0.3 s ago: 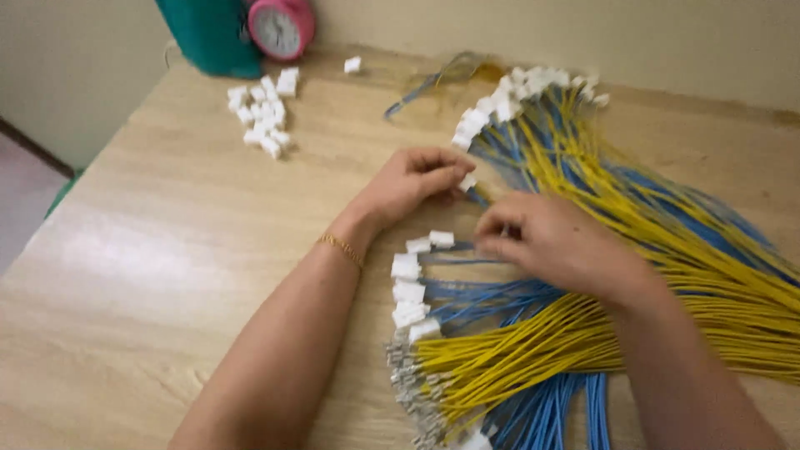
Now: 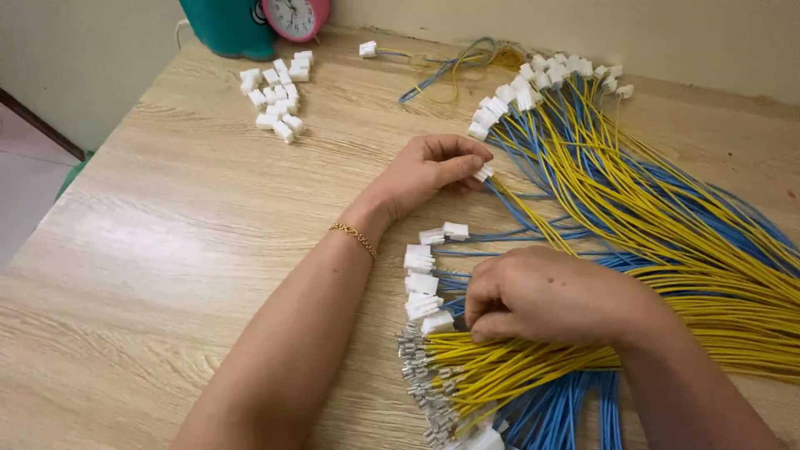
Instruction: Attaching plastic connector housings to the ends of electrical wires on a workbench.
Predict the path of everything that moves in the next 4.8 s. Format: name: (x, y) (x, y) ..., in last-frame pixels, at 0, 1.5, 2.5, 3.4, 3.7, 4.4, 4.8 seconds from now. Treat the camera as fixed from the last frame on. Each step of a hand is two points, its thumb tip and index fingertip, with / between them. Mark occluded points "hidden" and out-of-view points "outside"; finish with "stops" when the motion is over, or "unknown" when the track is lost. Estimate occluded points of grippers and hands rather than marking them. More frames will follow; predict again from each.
right hand: (477, 338)/(484, 336) (528, 183)/(521, 184) (523, 176)/(532, 186) (514, 178)/(532, 187) (514, 177)/(532, 190) (518, 173)/(536, 188) (517, 176)/(525, 179)

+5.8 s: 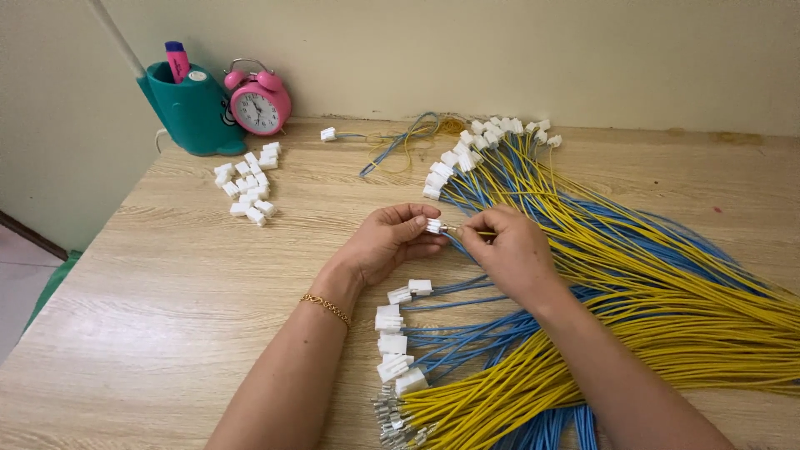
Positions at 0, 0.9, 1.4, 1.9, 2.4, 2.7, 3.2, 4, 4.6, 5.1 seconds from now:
white connector housing with wires: (420, 288) (420, 288) (420, 288) (419, 283) (431, 251) (438, 240) (445, 240) (442, 239) (437, 232) (436, 231)
white connector housing with wires: (399, 295) (399, 295) (399, 295) (399, 295) (407, 259) (403, 271) (397, 291) stops
yellow wire with metal terminal: hidden hidden hidden hidden hidden hidden hidden (526, 351) (542, 267) (540, 264)
left hand: (426, 220)/(436, 216) (431, 222)/(439, 215) (438, 219)/(445, 211) (433, 214)/(434, 204) (439, 229)/(443, 222) (439, 244)/(445, 230) (441, 243)/(449, 230) (438, 234)/(447, 228) (433, 232)/(441, 221) (433, 231)/(441, 221)
right hand: (464, 229)/(466, 231) (457, 237)/(457, 240) (462, 236)/(458, 224) (445, 283)/(455, 281) (465, 257)/(458, 260) (467, 251)/(465, 256) (473, 257)/(473, 256) (455, 364)/(469, 369) (480, 247)/(476, 253) (477, 242)/(475, 242)

